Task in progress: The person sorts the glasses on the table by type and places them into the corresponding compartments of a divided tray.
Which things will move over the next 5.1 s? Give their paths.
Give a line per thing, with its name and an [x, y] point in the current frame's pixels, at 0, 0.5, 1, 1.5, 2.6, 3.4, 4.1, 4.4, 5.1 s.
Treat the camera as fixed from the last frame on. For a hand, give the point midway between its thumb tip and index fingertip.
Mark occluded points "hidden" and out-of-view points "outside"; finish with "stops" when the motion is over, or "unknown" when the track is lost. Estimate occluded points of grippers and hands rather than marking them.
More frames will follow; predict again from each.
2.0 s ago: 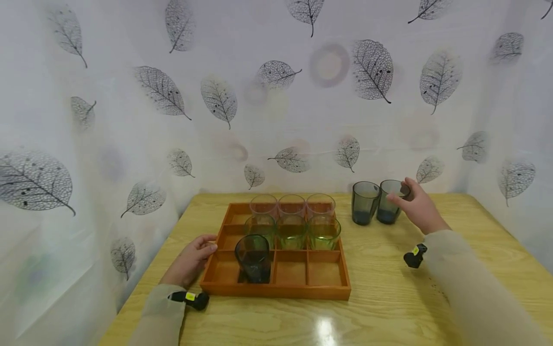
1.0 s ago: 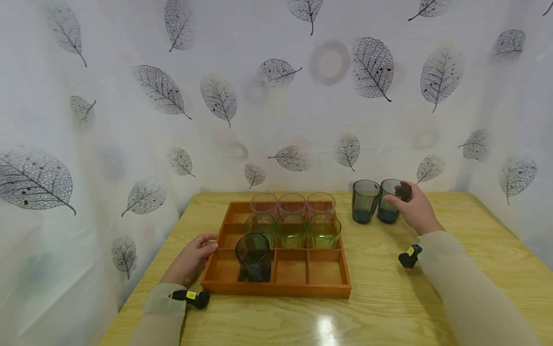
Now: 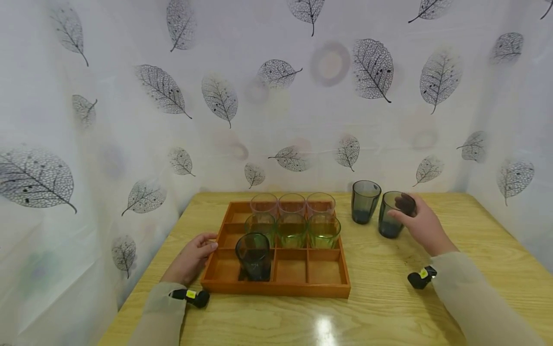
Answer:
dark gray glass: [395, 213] [390, 222] [382, 229] [363, 231] [307, 243] [294, 256] stops
right hand: [398, 202] [393, 210] [384, 217] [364, 219] [305, 233] [289, 248] [287, 248] [289, 248] [313, 225]

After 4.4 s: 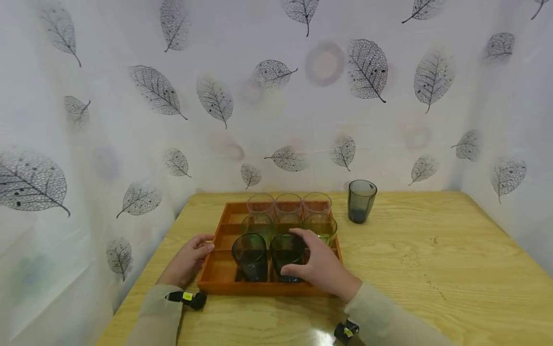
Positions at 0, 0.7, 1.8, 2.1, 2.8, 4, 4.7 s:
dark gray glass: [360, 201] [360, 201] [360, 201] [360, 201] [361, 202] [363, 210] [365, 223]
right hand: [285, 248] [310, 225] [367, 188] [372, 184] [365, 184] [361, 194] [363, 207]

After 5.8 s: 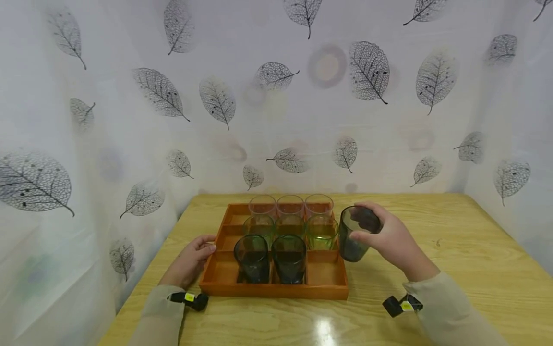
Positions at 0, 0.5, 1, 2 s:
dark gray glass: [358, 233] [344, 242] [332, 256] [325, 259]
right hand: [352, 218] [339, 228] [324, 245] [318, 250]

